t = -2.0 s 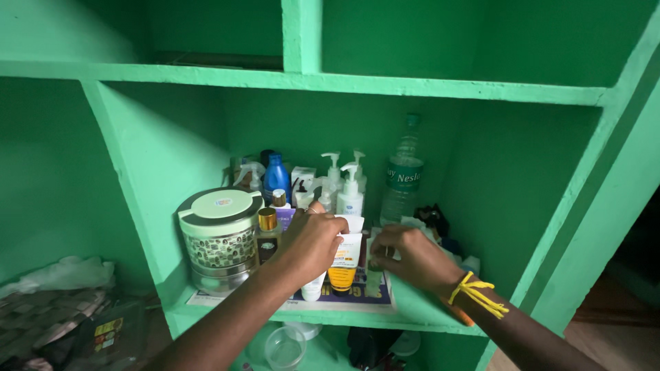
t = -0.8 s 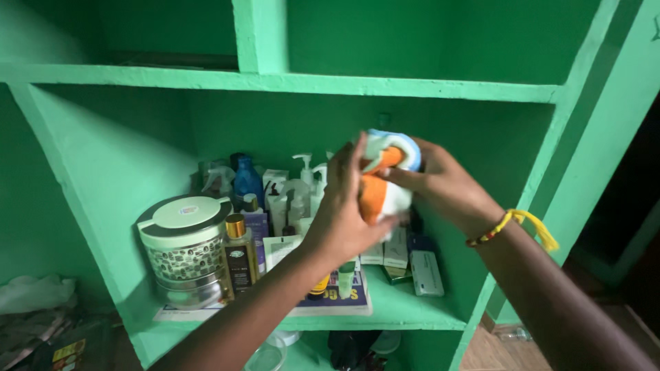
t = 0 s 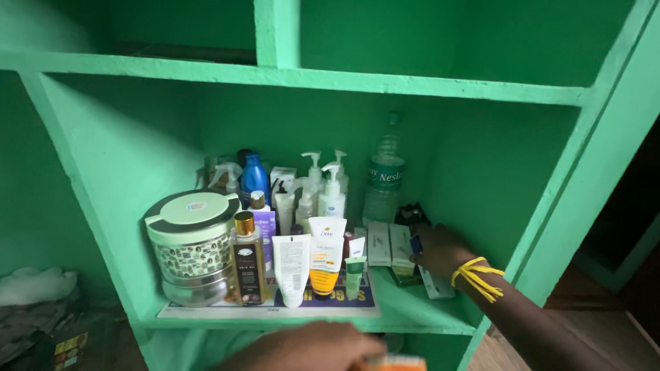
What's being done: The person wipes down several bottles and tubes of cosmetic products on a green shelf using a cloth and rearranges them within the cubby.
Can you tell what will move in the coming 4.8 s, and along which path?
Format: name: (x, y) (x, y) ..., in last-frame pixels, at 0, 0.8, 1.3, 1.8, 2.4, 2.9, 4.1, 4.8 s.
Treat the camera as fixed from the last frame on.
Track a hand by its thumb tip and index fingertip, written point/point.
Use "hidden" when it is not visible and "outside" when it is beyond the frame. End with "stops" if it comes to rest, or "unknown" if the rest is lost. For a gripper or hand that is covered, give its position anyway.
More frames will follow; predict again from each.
white carton with navy end: (433, 274) (396, 208) (350, 168) (348, 178) (356, 208) (364, 227) (358, 213) (357, 217)
white carton with red and blue stripe: (378, 244) (378, 244) (378, 244) (380, 253) (387, 231) (370, 215) (366, 200) (365, 205)
long white carton: hidden hidden hidden hidden (395, 272) (395, 272) (376, 249) (411, 251)
left hand: outside/(379, 351) (409, 214)/(383, 180) (357, 165)/(347, 153) (352, 171)/(340, 155) (362, 194)/(348, 184) (359, 177)/(374, 190) (363, 180)/(358, 170) (363, 181)/(362, 177)
right hand: (413, 261)/(418, 236) (387, 191)/(391, 182) (373, 224)/(369, 213) (366, 264)/(344, 230) (391, 249)/(374, 212) (374, 236)/(351, 158) (371, 262)/(348, 227) (405, 227)/(399, 211)

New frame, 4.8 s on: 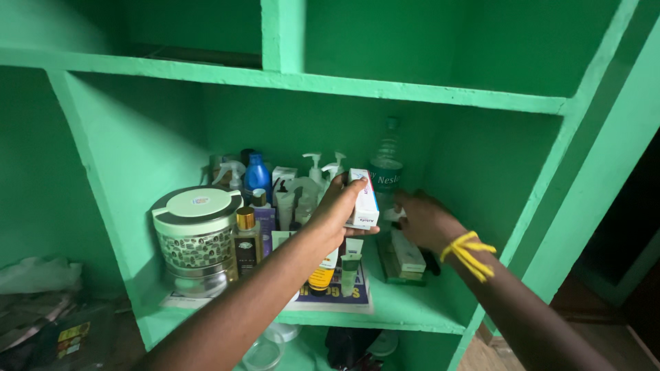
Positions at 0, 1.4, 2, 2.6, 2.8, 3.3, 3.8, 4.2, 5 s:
white carton with navy end: (355, 210) (380, 218) (381, 220) (382, 222) (383, 225) (390, 228) (409, 228) (422, 240) (419, 248)
white carton with red and blue stripe: (363, 199) (388, 206) (389, 209) (390, 214) (391, 215) (399, 221) (411, 220) (423, 231) (420, 240)
long white carton: (406, 249) (412, 255) (401, 256) (399, 267) (400, 267) (412, 264) stops
left hand: (363, 180)/(361, 177) (388, 187)/(385, 188) (388, 189)/(384, 190) (389, 189)/(385, 190) (390, 190)/(386, 191) (398, 195)/(391, 195) (396, 197)/(396, 200) (394, 202)/(392, 213) (390, 208)/(406, 224)
right hand: (402, 227)/(397, 211) (397, 189)/(383, 188) (389, 186)/(369, 191) (402, 196)/(384, 192) (385, 207)/(375, 202) (396, 206)/(392, 206) (396, 194)/(400, 201) (405, 204)/(414, 210) (395, 214)/(395, 219)

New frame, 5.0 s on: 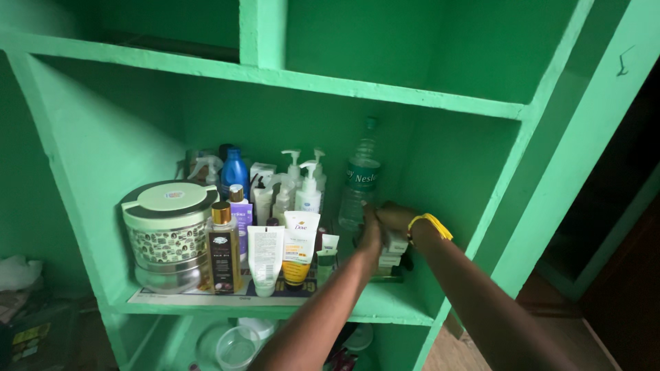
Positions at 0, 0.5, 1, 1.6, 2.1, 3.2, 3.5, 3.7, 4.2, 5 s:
white carton with navy end: (394, 245) (389, 246) (387, 238) (386, 242) (387, 244) (361, 235) (347, 250) stops
white carton with red and blue stripe: (395, 237) (389, 237) (386, 227) (385, 229) (384, 229) (366, 228) (349, 239) (352, 228) (379, 238) (380, 251)
left hand: (368, 206)/(383, 222) (362, 208)/(375, 222) (359, 206)/(375, 217) (354, 215)/(367, 218) (354, 216)/(371, 217) (353, 163)/(353, 165) (330, 163)/(331, 164) (322, 167)/(325, 166) (362, 207)/(359, 204) (363, 273)/(363, 254)
right hand: (372, 212)/(372, 218) (364, 213)/(367, 221) (372, 206)/(373, 213) (378, 204)/(388, 206) (366, 222)/(392, 208) (343, 220)/(355, 206) (326, 228)/(337, 217) (334, 225)/(345, 218) (365, 213)/(375, 210) (370, 233)/(369, 222)

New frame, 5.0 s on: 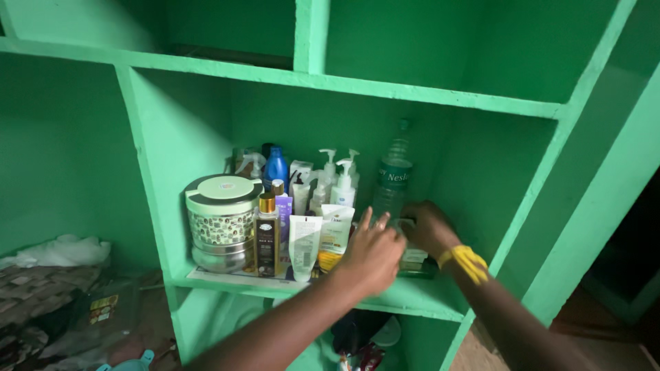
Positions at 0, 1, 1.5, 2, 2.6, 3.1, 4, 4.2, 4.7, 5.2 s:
white, orange and blue cloth: hidden hidden (337, 316) (347, 292) (356, 196) (385, 245) (383, 249) (389, 224) (391, 232) (385, 232)
white carton with red and blue stripe: (411, 243) (395, 228) (395, 228) (395, 228) hidden hidden hidden hidden hidden hidden
black zip pouch: (356, 330) (356, 330) (356, 330) (356, 330) (356, 330) (356, 330) (356, 330) (356, 330) (345, 310) (303, 310)
right hand: (402, 227)/(401, 216) (319, 338)/(313, 331) (357, 320)/(334, 294) (367, 278)/(348, 251) (364, 184)/(371, 177) (396, 230)/(403, 217) (389, 239)/(395, 229) (398, 213)/(406, 206) (398, 225)/(406, 215) (391, 229)/(398, 217)

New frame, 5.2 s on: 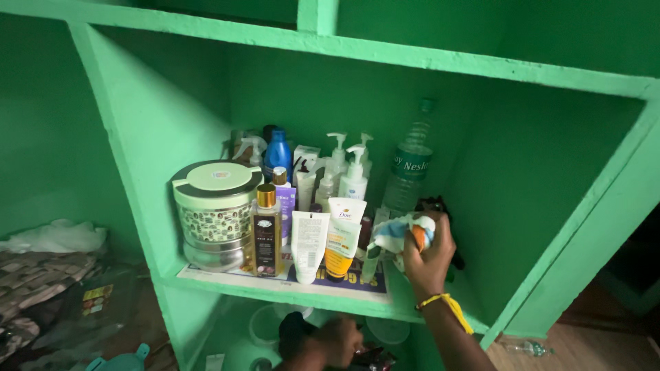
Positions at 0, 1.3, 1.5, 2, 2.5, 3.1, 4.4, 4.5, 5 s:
white, orange and blue cloth: (403, 235) (396, 231) (403, 229) (403, 237) (432, 229) (473, 219) (394, 204) (392, 211) (419, 215)
green plastic lid with cartoon face: hidden hidden hidden (339, 344) (407, 258) (400, 212) (372, 185) (379, 188) (382, 199)
black zip pouch: (304, 336) (328, 366) stops
left hand: (346, 345)/(343, 342) (351, 281)/(343, 283) (339, 264)/(334, 268) (363, 332)/(362, 354) (387, 239)/(377, 234) (383, 220)/(369, 237) (343, 176)/(384, 168) (352, 178)/(393, 176) (348, 182)/(397, 178)
right hand: (412, 232)/(420, 218) (405, 229)/(412, 216) (409, 226)/(418, 214) (410, 236)/(419, 224) (405, 240)/(431, 217) (493, 214)/(500, 201) (389, 225)/(389, 192) (386, 230)/(382, 197) (420, 222)/(412, 194)

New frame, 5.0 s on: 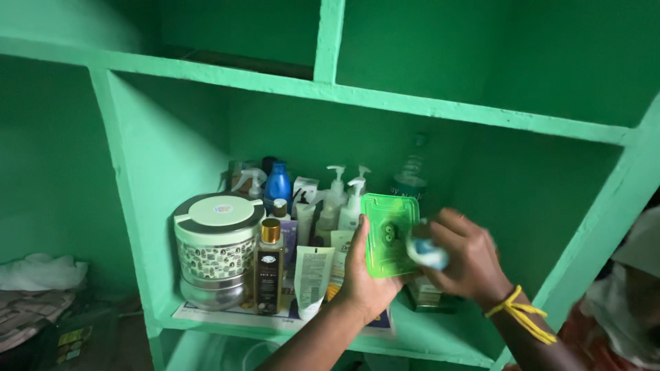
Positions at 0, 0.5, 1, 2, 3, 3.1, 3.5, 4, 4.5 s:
white, orange and blue cloth: (427, 250) (453, 241) (451, 285) (385, 364) (415, 213) (417, 209) (428, 205) (437, 228) (431, 247)
green plastic lid with cartoon face: (391, 235) (394, 235) (391, 236) (405, 216) (397, 229) (397, 228) (394, 221) (384, 187) (398, 183)
left hand: (358, 218)/(404, 213) (361, 218)/(402, 213) (358, 219)/(407, 214) (369, 201)/(421, 197) (373, 205)/(410, 206) (372, 207)/(408, 209) (370, 197)/(407, 203) (367, 172)/(371, 169) (381, 180)/(377, 182)
right hand: (428, 257)/(419, 230) (450, 230)/(448, 215) (468, 243)/(441, 241) (388, 368)/(381, 342) (427, 219)/(422, 191) (423, 221)/(410, 192) (424, 202)/(414, 185) (430, 198)/(420, 203) (432, 208)/(419, 208)

